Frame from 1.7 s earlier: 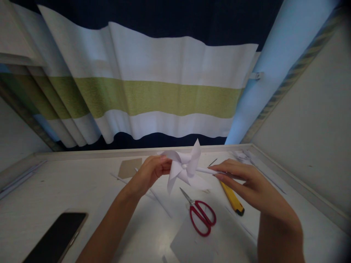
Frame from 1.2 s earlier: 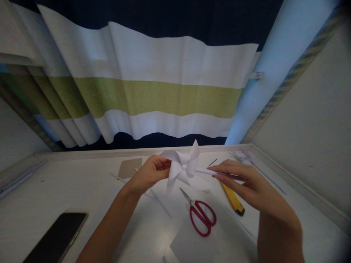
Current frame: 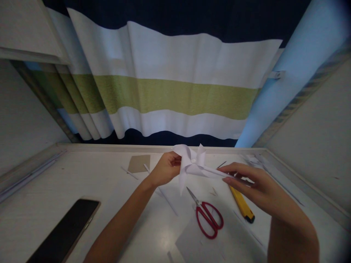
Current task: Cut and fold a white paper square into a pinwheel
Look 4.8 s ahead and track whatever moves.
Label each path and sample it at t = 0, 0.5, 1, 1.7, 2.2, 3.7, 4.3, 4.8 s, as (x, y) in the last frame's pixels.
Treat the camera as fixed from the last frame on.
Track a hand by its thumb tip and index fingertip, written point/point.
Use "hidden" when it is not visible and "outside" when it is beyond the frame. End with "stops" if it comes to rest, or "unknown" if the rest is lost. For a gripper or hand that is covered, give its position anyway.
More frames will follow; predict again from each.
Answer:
white paper pinwheel on a stick: (191, 163) (193, 163) (193, 164) (223, 138) (240, 153) (247, 160) (241, 157) (249, 162)
left hand: (194, 170)/(195, 161) (195, 172)/(197, 168) (193, 172)/(198, 169) (174, 149)/(174, 141) (177, 151)/(177, 145) (178, 152)/(178, 146) stops
right hand: (226, 180)/(219, 173) (227, 179)/(219, 174) (227, 178)/(219, 172) (241, 155)/(239, 152) (252, 166)/(254, 164) (252, 172)/(254, 170) (255, 168)/(257, 166) (253, 171)/(256, 169)

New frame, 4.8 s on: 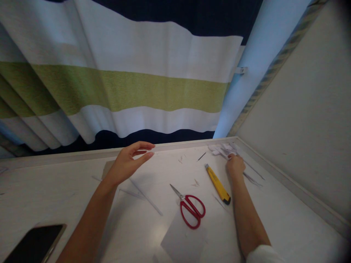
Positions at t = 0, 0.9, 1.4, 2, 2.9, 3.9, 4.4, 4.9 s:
rolled white paper stick: hidden hidden hidden hidden (232, 154) (234, 176) (162, 205) (94, 222)
left hand: (153, 153)/(154, 148) (154, 153)/(154, 149) (153, 154)/(153, 149) (153, 154)/(153, 149) (208, 150)/(207, 148) (232, 154)/(232, 155) (155, 158)/(156, 162) (80, 172)/(85, 173)
right hand: (228, 159)/(230, 157) (228, 159)/(231, 156) (227, 159)/(230, 156) (226, 157)/(229, 154) (236, 158)/(237, 156) (235, 166)/(226, 169) (220, 147)/(219, 144) (217, 150)/(216, 149)

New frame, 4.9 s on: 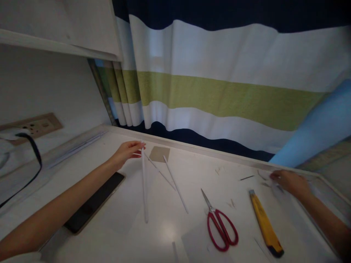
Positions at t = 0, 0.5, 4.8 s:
white paper pinwheel head: (267, 179) (271, 177) (240, 159)
rolled white paper stick: (145, 183) (152, 196) (159, 195)
left hand: (146, 144)/(146, 146) (163, 165)/(160, 160) (147, 108)/(152, 108)
right hand: (274, 178)/(273, 176) (290, 178)/(291, 175) (245, 164)/(250, 160)

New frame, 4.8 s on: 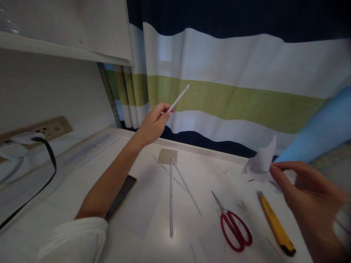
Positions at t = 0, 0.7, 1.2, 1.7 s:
white paper pinwheel head: (262, 162) (280, 204) (242, 182) (237, 182)
rolled white paper stick: (171, 109) (216, 163) (217, 175) (211, 179)
left hand: (167, 113)/(170, 113) (223, 160)/(225, 164) (236, 183)/(234, 173) (235, 181)/(231, 175)
right hand: (267, 167)/(273, 164) (283, 192)/(263, 188) (246, 180)/(246, 177) (243, 186)/(244, 183)

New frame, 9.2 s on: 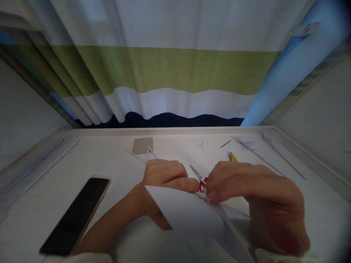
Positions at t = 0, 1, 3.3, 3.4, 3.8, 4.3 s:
white paper pinwheel head: (195, 219) (203, 163) hidden (250, 141) stops
rolled white paper stick: (148, 154) (148, 154) (148, 154) (148, 154) (132, 196) (114, 200)
rolled white paper stick: (197, 195) hidden hidden (266, 161) stops
left hand: (200, 199)/(196, 192) (200, 177)/(196, 165) (195, 172)/(199, 161) (156, 169)/(159, 165) (153, 191)/(146, 191) (146, 198)/(140, 209)

